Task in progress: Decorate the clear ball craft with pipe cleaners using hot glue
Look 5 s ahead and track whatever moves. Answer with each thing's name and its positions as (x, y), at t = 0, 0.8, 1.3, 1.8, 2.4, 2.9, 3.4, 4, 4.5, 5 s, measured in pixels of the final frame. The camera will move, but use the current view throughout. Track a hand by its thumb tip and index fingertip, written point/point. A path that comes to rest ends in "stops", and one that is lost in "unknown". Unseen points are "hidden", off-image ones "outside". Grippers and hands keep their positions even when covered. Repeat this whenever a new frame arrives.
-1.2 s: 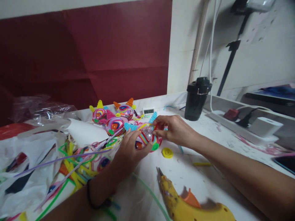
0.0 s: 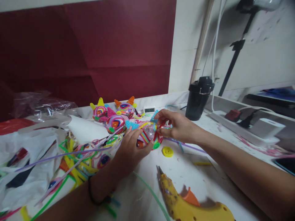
right hand: (159, 131)/(155, 122) (158, 138)/(150, 126) (161, 136)/(155, 130) (160, 134)/(157, 133) (156, 128)/(154, 129) (156, 127)/(153, 128) (156, 128)/(154, 126) (154, 126)/(152, 125) (156, 127)/(154, 129) (156, 130)/(157, 133)

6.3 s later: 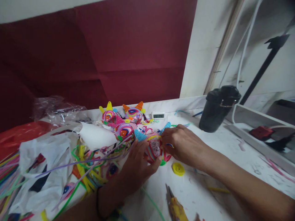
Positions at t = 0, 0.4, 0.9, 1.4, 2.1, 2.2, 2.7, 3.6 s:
left hand: (151, 161)/(161, 158) (152, 162)/(161, 159) (152, 163)/(160, 160) (151, 165)/(161, 162) (157, 155)/(159, 145) (158, 154)/(159, 143) (157, 152)/(160, 141) (156, 152)/(160, 141)
right hand: (164, 145)/(165, 149) (163, 145)/(164, 150) (165, 145)/(164, 149) (165, 145)/(164, 149) (164, 146)/(163, 147) (164, 146)/(162, 147) (165, 147)/(161, 148) (167, 146)/(158, 143)

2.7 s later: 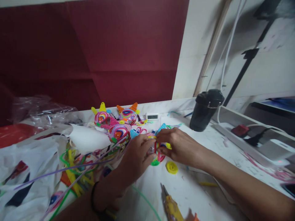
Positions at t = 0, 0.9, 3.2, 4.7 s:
yellow hot glue gun: (174, 211) (174, 211) (194, 155) (194, 154)
left hand: (152, 153)/(155, 142) (152, 153)/(155, 142) (155, 158)/(159, 147) (155, 157)/(159, 147)
right hand: (160, 148)/(156, 149) (162, 146)/(153, 143) (194, 157)/(184, 163) (197, 159)/(188, 167)

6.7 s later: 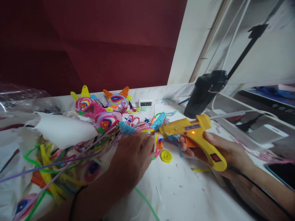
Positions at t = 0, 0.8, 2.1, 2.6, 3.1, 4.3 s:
yellow hot glue gun: (195, 132) (223, 158) (190, 211) stops
right hand: (201, 132)/(183, 135) (231, 181)/(207, 158) (164, 143)/(152, 138) (163, 144)/(151, 138) (163, 144)/(153, 143) (165, 145)/(157, 144)

